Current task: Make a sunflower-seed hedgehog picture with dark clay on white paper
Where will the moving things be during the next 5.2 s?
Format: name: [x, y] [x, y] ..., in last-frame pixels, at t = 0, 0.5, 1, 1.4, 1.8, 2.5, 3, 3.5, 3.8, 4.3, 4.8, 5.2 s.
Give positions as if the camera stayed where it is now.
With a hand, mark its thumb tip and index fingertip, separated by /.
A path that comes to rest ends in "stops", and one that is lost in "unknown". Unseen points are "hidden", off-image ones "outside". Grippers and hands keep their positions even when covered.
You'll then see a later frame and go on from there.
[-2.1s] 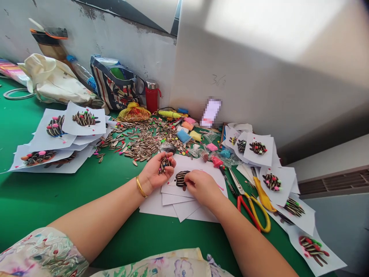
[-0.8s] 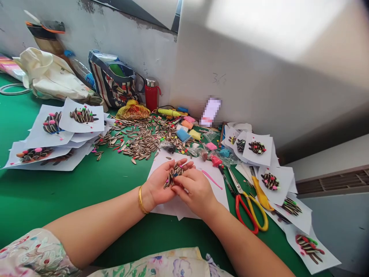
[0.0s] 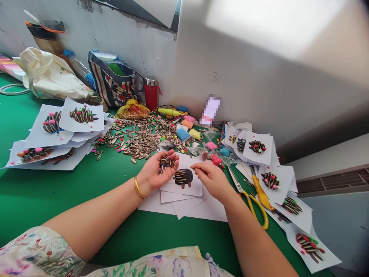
handful of sunflower seeds: [165, 162] [165, 162] [165, 162] [165, 162] [165, 162] [170, 165] [176, 172] [176, 172] [177, 177] [167, 161] stops
striped sunflower seed: [191, 168] [186, 182] [184, 180] [184, 180] [183, 179] hidden hidden hidden hidden hidden hidden hidden
striped sunflower seed: hidden hidden hidden hidden hidden hidden hidden hidden [181, 177] [197, 162] [185, 169] [184, 169]
left hand: [167, 153]/[171, 151] [166, 153]/[170, 151] [166, 153]/[170, 151] [166, 153]/[170, 151] [166, 153]/[170, 151] [170, 155]/[176, 153] [179, 163]/[187, 163] [180, 165]/[189, 164] [180, 165]/[188, 165] [167, 152]/[172, 151] stops
right hand: [197, 170]/[191, 169] [193, 184]/[189, 185] [189, 181]/[186, 184] [188, 182]/[187, 186] [187, 182]/[185, 187] [181, 182]/[177, 182] [174, 185]/[168, 185] [174, 183]/[171, 183] [185, 178]/[180, 178] [199, 165]/[199, 164] [190, 168]/[185, 169] [189, 168]/[183, 170]

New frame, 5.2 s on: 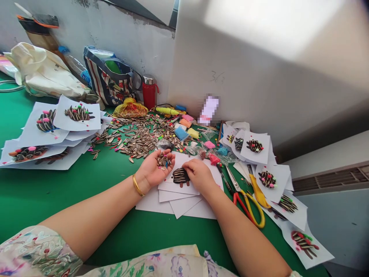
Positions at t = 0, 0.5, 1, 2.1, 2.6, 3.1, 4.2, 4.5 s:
handful of sunflower seeds: [163, 160] [163, 161] [166, 161] [176, 176] [175, 169] [165, 159] stops
striped sunflower seed: hidden hidden hidden [180, 169] [191, 163] [186, 170] stops
left hand: [163, 152]/[167, 150] [163, 152]/[167, 151] [164, 151]/[171, 149] [180, 164]/[183, 166] [175, 158]/[182, 157] [165, 152]/[170, 149] stops
right hand: [187, 167]/[181, 169] [185, 167]/[180, 171] [187, 165]/[181, 165] [184, 172]/[179, 172] [196, 165]/[193, 166] [191, 172]/[187, 172] [188, 171]/[184, 173] [188, 170]/[185, 172]

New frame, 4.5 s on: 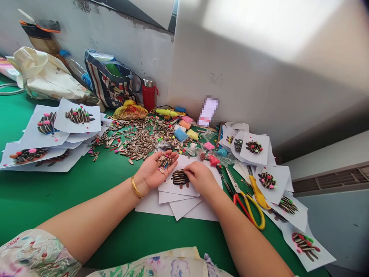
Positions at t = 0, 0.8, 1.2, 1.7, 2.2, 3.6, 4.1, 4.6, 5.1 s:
handful of sunflower seeds: [165, 161] [174, 176] [175, 174] [174, 173] [174, 173] [159, 159] [159, 160] [159, 160] [163, 160]
striped sunflower seed: hidden hidden hidden hidden [179, 177] [189, 172] [185, 173] [184, 173] hidden
left hand: [164, 154]/[169, 151] [177, 162]/[188, 161] [178, 163]/[187, 161] [177, 162]/[187, 159] [178, 162]/[188, 159] [162, 150]/[162, 151] [163, 152]/[163, 152] [163, 152]/[164, 152] [164, 151]/[170, 150]
right hand: [188, 171]/[184, 174] [184, 172]/[180, 171] [187, 172]/[185, 172] [184, 175]/[182, 173] [183, 177]/[180, 175] [195, 172]/[191, 173] [190, 174]/[187, 177] [187, 173]/[185, 178] [189, 171]/[186, 172]

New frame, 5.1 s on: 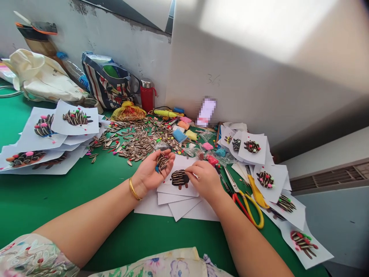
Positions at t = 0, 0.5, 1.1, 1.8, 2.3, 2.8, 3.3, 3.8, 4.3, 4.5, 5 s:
handful of sunflower seeds: [162, 162] [176, 183] [179, 183] [162, 164] [162, 165] [162, 165] [173, 175] [171, 174] [163, 164] stops
striped sunflower seed: hidden hidden hidden hidden hidden hidden hidden [191, 164] [188, 172] stops
left hand: [162, 152]/[168, 151] [179, 166]/[185, 170] [181, 169]/[188, 172] [165, 157]/[168, 155] [165, 157]/[168, 155] [166, 157]/[169, 155] [175, 162]/[183, 163] [174, 162]/[181, 161] [164, 155]/[169, 152] stops
right hand: [187, 171]/[185, 173] [182, 177]/[177, 175] [191, 172]/[188, 173] [192, 169]/[187, 170] [190, 170]/[185, 172] [188, 170]/[184, 172] [186, 169]/[182, 164] [196, 166]/[193, 167] [193, 172]/[189, 173] [192, 172]/[188, 173] [190, 172]/[186, 175]

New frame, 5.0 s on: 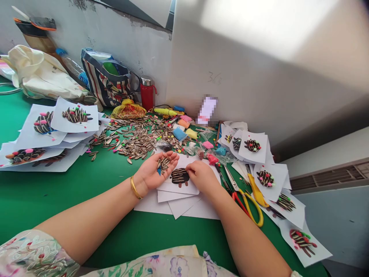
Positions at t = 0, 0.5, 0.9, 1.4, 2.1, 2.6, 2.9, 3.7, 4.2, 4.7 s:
handful of sunflower seeds: [164, 164] [168, 168] [172, 180] [163, 160] stops
striped sunflower seed: hidden hidden hidden [191, 168] [184, 175] [183, 174] stops
left hand: [166, 155]/[170, 152] [170, 156]/[178, 154] [177, 164]/[179, 168] [161, 150]/[169, 147] stops
right hand: [190, 171]/[185, 173] [186, 171]/[181, 171] [178, 178]/[173, 178] [196, 170]/[192, 170] [189, 176]/[186, 180] [187, 174]/[184, 178] [186, 175]/[184, 178] [190, 172]/[184, 171] [188, 170]/[184, 171] [187, 171]/[184, 173]

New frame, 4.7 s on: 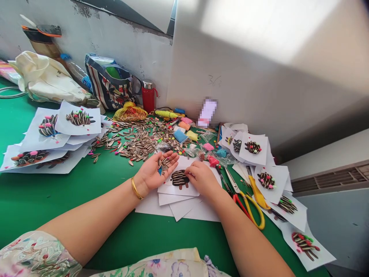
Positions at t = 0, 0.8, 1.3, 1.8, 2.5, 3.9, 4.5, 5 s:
handful of sunflower seeds: [164, 164] [164, 164] [164, 164] [164, 165] [168, 167] [174, 177] [167, 163] [164, 163]
striped sunflower seed: hidden hidden hidden hidden hidden hidden [195, 166] [190, 173]
left hand: [163, 154]/[170, 152] [163, 155]/[170, 152] [163, 155]/[170, 153] [163, 155]/[170, 153] [168, 156]/[176, 155] [176, 163]/[185, 164] [164, 153]/[174, 150] [162, 152]/[171, 150]
right hand: [188, 173]/[185, 175] [190, 173]/[186, 174] [191, 173]/[186, 174] [190, 174]/[184, 173] [182, 174]/[178, 174] [179, 180]/[174, 180] [197, 169]/[193, 167] [195, 174]/[191, 175]

